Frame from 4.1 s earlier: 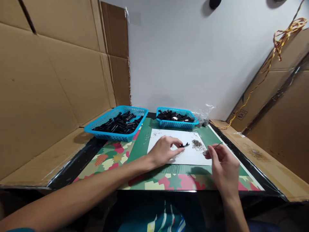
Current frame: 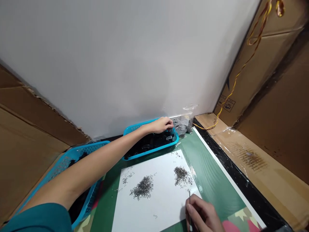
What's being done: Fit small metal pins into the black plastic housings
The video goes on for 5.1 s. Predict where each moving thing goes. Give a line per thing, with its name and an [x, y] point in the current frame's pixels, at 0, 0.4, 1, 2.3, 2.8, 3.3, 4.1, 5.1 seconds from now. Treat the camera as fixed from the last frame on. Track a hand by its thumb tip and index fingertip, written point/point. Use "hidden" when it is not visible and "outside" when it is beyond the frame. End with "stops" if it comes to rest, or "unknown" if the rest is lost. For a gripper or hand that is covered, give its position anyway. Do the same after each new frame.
black plastic housing: hidden hidden hidden hidden hidden hidden outside [155, 206]
thin metal tool: [190, 205] [190, 206] [191, 207] [198, 221] outside outside outside hidden
left hand: [174, 126]/[169, 130] [176, 128]/[171, 132] [173, 130]/[169, 134] [154, 214]/[154, 206] [123, 208]/[128, 203] [64, 218]/[63, 217] outside/[109, 225] [151, 222]/[156, 207]

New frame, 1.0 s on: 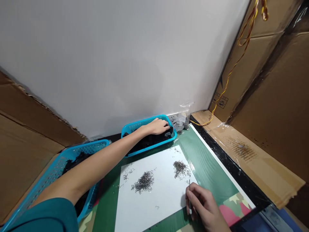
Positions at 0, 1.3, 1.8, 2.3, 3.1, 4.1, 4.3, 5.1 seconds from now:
black plastic housing: hidden hidden hidden hidden outside [156, 199] [154, 201] [131, 214]
thin metal tool: [190, 197] [197, 208] [198, 220] outside [188, 227] hidden hidden hidden
left hand: [170, 127]/[167, 131] [155, 205]/[155, 198] [125, 203]/[129, 198] [63, 218]/[61, 218] [106, 228]/[113, 219] [152, 214]/[157, 200] [152, 213]/[158, 200] [137, 220]/[141, 204]
right hand: [187, 192]/[188, 203] [189, 204]/[194, 211] [191, 218]/[198, 227] [197, 216]/outside [184, 219]/[190, 228] [196, 186]/[199, 187] [196, 188]/[199, 191] [163, 207]/[166, 209]

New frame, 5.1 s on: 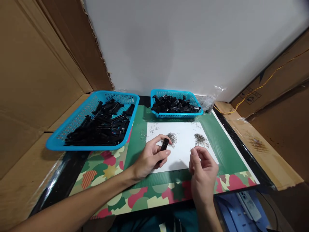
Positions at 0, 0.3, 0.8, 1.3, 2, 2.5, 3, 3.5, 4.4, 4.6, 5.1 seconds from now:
black plastic housing: [164, 146] [166, 153] [164, 152] [169, 156] [178, 154] [177, 157] [178, 158] [179, 158] stops
left hand: [174, 149]/[171, 144] [180, 157]/[175, 158] [179, 153]/[174, 156] [182, 159]/[179, 162] [181, 164]/[185, 150] [180, 166]/[178, 158] [180, 166]/[178, 158] [181, 166]/[178, 159] [178, 164]/[178, 157] [178, 165]/[178, 158] [171, 163]/[179, 155]
right hand: [193, 148]/[192, 154] [180, 154]/[178, 156] [182, 156]/[179, 155] [183, 161]/[181, 162] [195, 158]/[195, 159] [184, 151]/[182, 154] [184, 154]/[183, 156] [185, 156]/[184, 157] [192, 153]/[187, 149] [195, 149]/[193, 156] [192, 151]/[191, 153]

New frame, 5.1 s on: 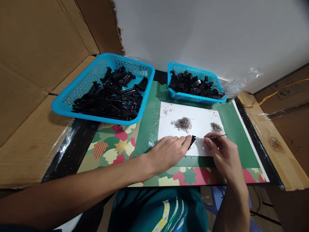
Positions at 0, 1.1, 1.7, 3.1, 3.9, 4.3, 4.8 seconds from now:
black plastic housing: [192, 141] [189, 140] [187, 131] [190, 133] [199, 139] stops
thin metal tool: [217, 136] [222, 132] hidden [209, 162] [211, 170] stops
left hand: [181, 146]/[189, 140] [192, 144]/[194, 137] [187, 136]/[192, 138] [198, 142]/[185, 141] [200, 144]/[190, 146] stops
right hand: [206, 138]/[203, 140] [211, 133]/[206, 139] [193, 144]/[192, 146] [193, 144]/[190, 147] [198, 148]/[193, 149] stops

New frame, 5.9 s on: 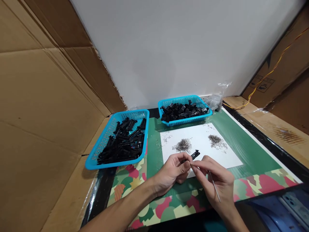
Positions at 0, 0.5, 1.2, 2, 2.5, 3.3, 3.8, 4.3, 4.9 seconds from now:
black plastic housing: [194, 155] [190, 153] [191, 154] [196, 160] [198, 161] [200, 161] [201, 163] [196, 160] [199, 161]
thin metal tool: [214, 186] [215, 189] [225, 187] [219, 198] [221, 201] [225, 193] [225, 189] [215, 175] [218, 153]
left hand: [192, 161]/[189, 165] [193, 160]/[189, 164] [194, 162]/[189, 159] [199, 176]/[196, 154] [199, 177]/[193, 161] [195, 163]/[190, 164] [197, 162]/[193, 165] [193, 165]/[194, 160] [194, 166]/[196, 161]
right hand: [195, 167]/[190, 166] [196, 168]/[190, 163] [205, 168]/[202, 168] [204, 174]/[198, 173] [204, 176]/[197, 173] [204, 170]/[196, 167] [205, 169]/[199, 167] [200, 162]/[196, 162] [206, 154]/[199, 154]

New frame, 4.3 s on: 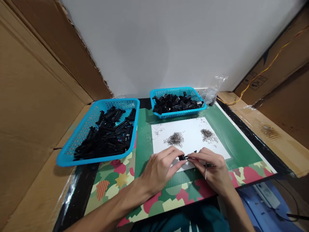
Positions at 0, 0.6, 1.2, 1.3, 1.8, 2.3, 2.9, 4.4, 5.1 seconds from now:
black plastic housing: [187, 157] [190, 157] [187, 158] [187, 158] [188, 160] [187, 163] [185, 159] [194, 90] hidden
thin metal tool: [206, 171] [211, 150] [193, 146] [192, 146] [191, 147] [192, 151] [199, 145] [199, 149] [210, 150]
left hand: [185, 162]/[186, 156] [185, 161]/[187, 157] [184, 163]/[185, 161] [184, 162]/[184, 161] [186, 163]/[185, 164] [185, 164]/[183, 166] [182, 160]/[185, 159] [196, 93]/[196, 91] [186, 130]/[186, 131]
right hand: [192, 158]/[188, 158] [198, 150]/[192, 150] [185, 150]/[187, 156] [185, 149]/[188, 157] [184, 149]/[189, 159] [185, 154]/[187, 162] [193, 143]/[192, 155] [204, 153]/[195, 158] [210, 156]/[203, 156]

